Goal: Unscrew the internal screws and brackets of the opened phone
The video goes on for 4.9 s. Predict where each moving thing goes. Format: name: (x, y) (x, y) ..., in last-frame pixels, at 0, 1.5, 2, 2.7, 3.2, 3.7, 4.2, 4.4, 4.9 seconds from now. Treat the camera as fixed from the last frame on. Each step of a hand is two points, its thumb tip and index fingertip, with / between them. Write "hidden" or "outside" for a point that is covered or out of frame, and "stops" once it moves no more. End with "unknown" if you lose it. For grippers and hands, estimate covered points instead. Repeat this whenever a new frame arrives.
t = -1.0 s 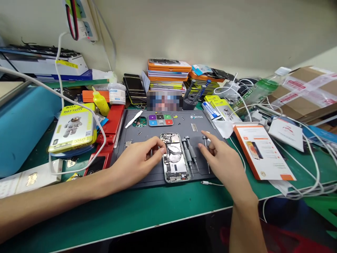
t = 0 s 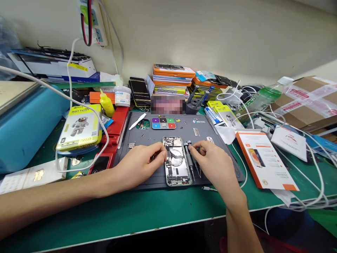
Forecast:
gray precision screwdriver: (195, 161) (182, 163) (203, 162) (199, 165) (200, 167) (199, 167) (198, 167) stops
left hand: (165, 153)/(162, 161) (158, 143)/(147, 153) (172, 161)/(172, 157) (173, 165)/(176, 168) (173, 165)/(179, 167) (174, 168)/(181, 169) (174, 169)/(181, 170) (174, 170)/(181, 170) (174, 173)/(180, 174)
right hand: (191, 143)/(194, 152) (183, 165)/(182, 153) (211, 159)/(213, 148) (201, 163)/(209, 148) (203, 165)/(211, 151) (203, 165)/(210, 151) (202, 165)/(209, 151) stops

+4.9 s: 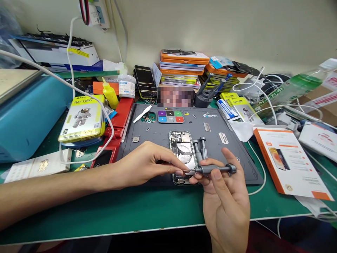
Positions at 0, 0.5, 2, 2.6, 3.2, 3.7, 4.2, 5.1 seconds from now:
gray precision screwdriver: (212, 169) (225, 173) (188, 174) (192, 179) (191, 177) (195, 178) (252, 174) (255, 181)
small black and silver phone component: hidden hidden hidden hidden (145, 161) (145, 161) (147, 163) (162, 166)
left hand: (183, 172)/(190, 174) (182, 159)/(189, 161) (178, 146)/(182, 161) (177, 146)/(182, 160) (163, 117)/(168, 136) (138, 162)/(134, 155) (142, 158)/(141, 159) (157, 159)/(156, 158)
right hand: (215, 167)/(223, 149) (229, 169)/(245, 153) (192, 174)/(199, 161) (198, 176)/(201, 168) (195, 178)/(202, 165) (195, 177)/(207, 163) (266, 169)/(276, 154) (270, 172)/(263, 156)

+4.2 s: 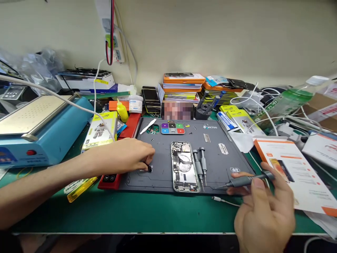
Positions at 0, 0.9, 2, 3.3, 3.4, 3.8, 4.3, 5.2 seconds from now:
gray precision screwdriver: (244, 181) (249, 189) (247, 189) (246, 189) (247, 190) (250, 193) (252, 196) (249, 195)
small black and silver phone component: (149, 168) (162, 171) (160, 170) (158, 172) (162, 173) (188, 187) (191, 187) (186, 182)
left hand: (146, 164)/(145, 165) (159, 167)/(158, 166) (162, 160)/(159, 162) (155, 173)/(158, 169) (156, 173)/(158, 171) (185, 190)/(188, 185) (192, 189)/(195, 187) (190, 182)/(193, 185)
right hand: (254, 175)/(264, 162) (259, 178)/(256, 165) (255, 178)/(253, 164) (256, 178)/(253, 165) (258, 179)/(254, 165) (262, 181)/(256, 166) (266, 187)/(258, 169) (261, 184)/(256, 169)

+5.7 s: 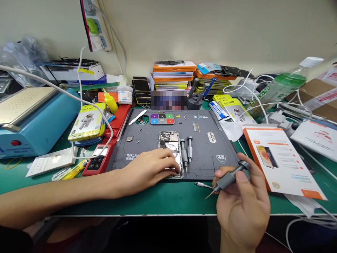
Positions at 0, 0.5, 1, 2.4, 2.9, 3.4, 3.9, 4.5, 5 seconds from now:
gray precision screwdriver: (229, 179) (227, 177) (230, 169) (200, 164) (192, 165) (191, 165) stops
left hand: (175, 170)/(179, 171) (171, 192)/(178, 174) (160, 183)/(177, 172) (167, 179)/(175, 169) stops
right hand: (239, 168)/(238, 153) (238, 167)/(236, 153) (235, 162)/(243, 149) (200, 156)/(211, 144) (193, 160)/(203, 145) (191, 162)/(201, 146) (193, 160)/(204, 145) (190, 160)/(201, 145) (190, 161)/(200, 145)

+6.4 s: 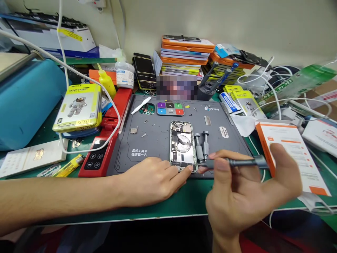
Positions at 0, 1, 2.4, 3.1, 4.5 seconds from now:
gray precision screwdriver: (229, 163) (192, 158) (195, 157) (198, 157) (206, 163)
right hand: (216, 158)/(267, 143) (191, 159)/(208, 143) (196, 159)/(205, 141) (195, 160)/(215, 143) (193, 162)/(215, 154)

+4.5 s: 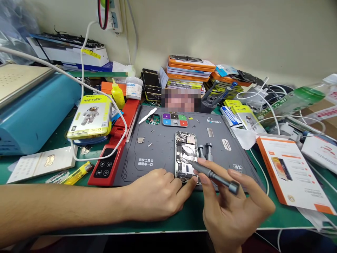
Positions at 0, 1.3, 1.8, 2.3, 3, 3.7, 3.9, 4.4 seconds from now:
gray precision screwdriver: (212, 175) (223, 178) (212, 175) (212, 176) (213, 175) (215, 176) (234, 178) (225, 175)
left hand: (185, 196)/(192, 181) (191, 195)/(197, 184) (190, 194)/(196, 184) (189, 195)/(196, 183) (190, 196)/(196, 183) (193, 199)/(196, 182) (191, 198)/(196, 181) (185, 192)/(195, 179)
right hand: (198, 174)/(221, 168) (236, 175)/(246, 157) (222, 171)/(226, 154) (224, 172)/(226, 154) (224, 173)/(227, 154) (227, 173)/(230, 154) (241, 177)/(260, 159) (220, 176)/(243, 161)

